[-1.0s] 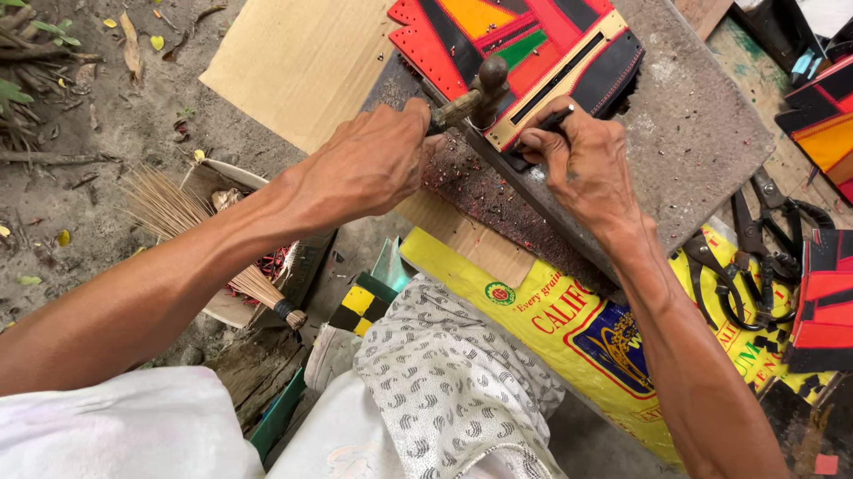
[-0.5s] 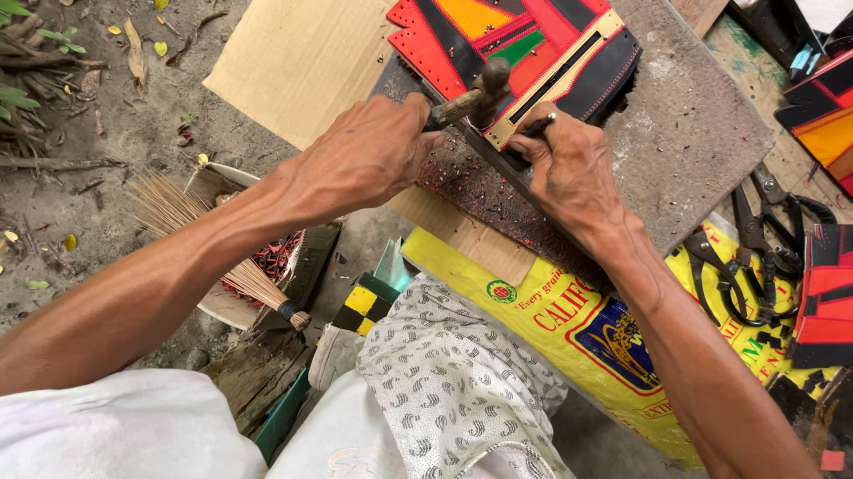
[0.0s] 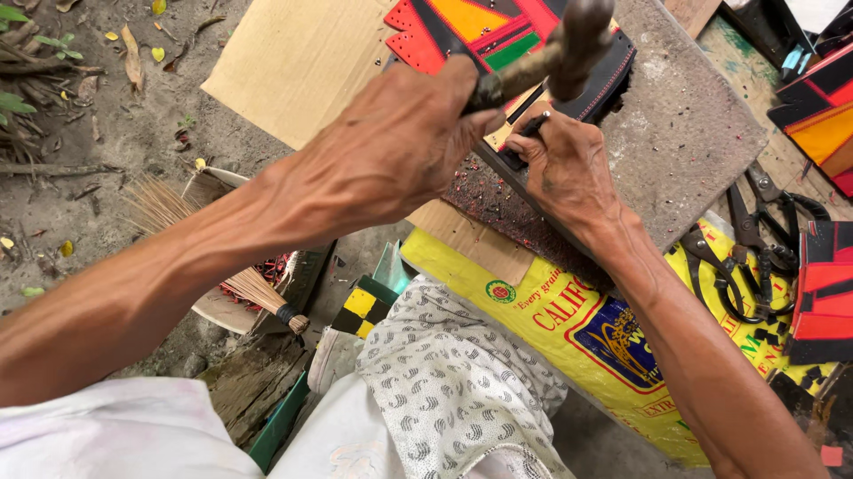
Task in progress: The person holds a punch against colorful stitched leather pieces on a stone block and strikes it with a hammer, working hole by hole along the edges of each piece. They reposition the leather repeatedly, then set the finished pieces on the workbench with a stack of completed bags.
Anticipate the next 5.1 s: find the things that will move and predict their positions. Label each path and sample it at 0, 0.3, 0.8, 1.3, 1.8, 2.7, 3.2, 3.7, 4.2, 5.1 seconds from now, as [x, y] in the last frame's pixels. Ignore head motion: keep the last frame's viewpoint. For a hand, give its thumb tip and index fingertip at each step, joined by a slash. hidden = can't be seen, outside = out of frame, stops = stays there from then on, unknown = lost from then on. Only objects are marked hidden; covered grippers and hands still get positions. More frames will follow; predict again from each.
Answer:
ball-peen hammer: [496, 88] [486, 102] [507, 12] [483, 66] [447, 128] [444, 128] [514, 99] [503, 122] [538, 104] [492, 109]
metal hole punch: [532, 126] [526, 128] [525, 127] [523, 128] [550, 119] [544, 144] [541, 145] [538, 145] [539, 146] [534, 140]
left hand: [496, 120]/[455, 103] [497, 123]/[459, 108] [505, 68]/[475, 55] [480, 114]/[440, 98] [445, 149]/[409, 151] [438, 154]/[403, 152] [500, 141]/[463, 118] [514, 150]/[474, 124] [522, 133]/[480, 116] [473, 142]/[432, 132]
right hand: [514, 133]/[518, 131] [514, 132]/[519, 128] [508, 136]/[519, 132] [507, 139]/[518, 132] [530, 127]/[534, 130] [529, 149]/[535, 152] [522, 148]/[533, 148] [525, 147]/[533, 142] stops

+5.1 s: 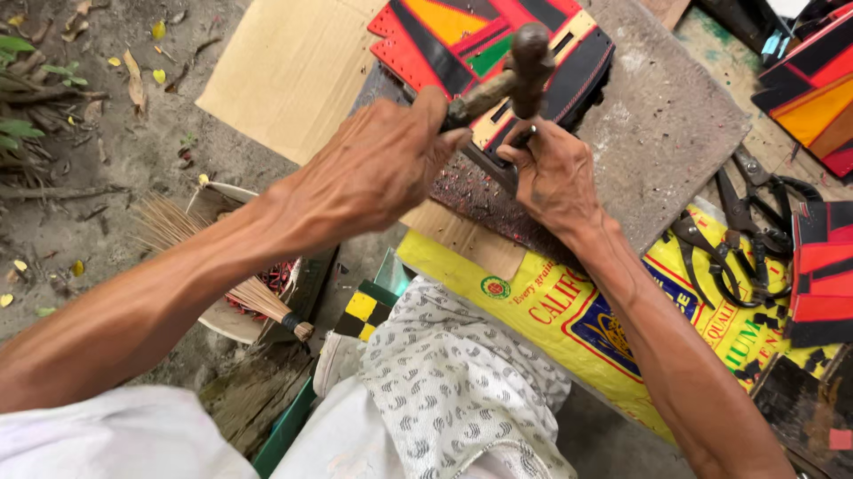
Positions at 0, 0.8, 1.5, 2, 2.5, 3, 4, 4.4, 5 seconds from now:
ball-peen hammer: [467, 106] [372, 23] outside [472, 40] stops
metal hole punch: [520, 137] [563, 169] [662, 133] outside outside [763, 179] outside outside outside
red and black patchwork leather piece: [493, 56] [495, 61] [543, 33] [668, 119] [656, 107] [683, 91] outside outside outside
left hand: [456, 141]/[417, 134] [392, 47]/[367, 45] [426, 16]/[415, 24] [470, 59]/[459, 29] [668, 6]/[666, 33] [666, 9]/[685, 10] outside [811, 211]/[828, 193] [809, 64]/[850, 17]
right hand: [507, 146]/[513, 138] [560, 174]/[557, 163] [635, 105]/[640, 90] [764, 9]/outside outside [764, 154]/[747, 178] outside outside outside

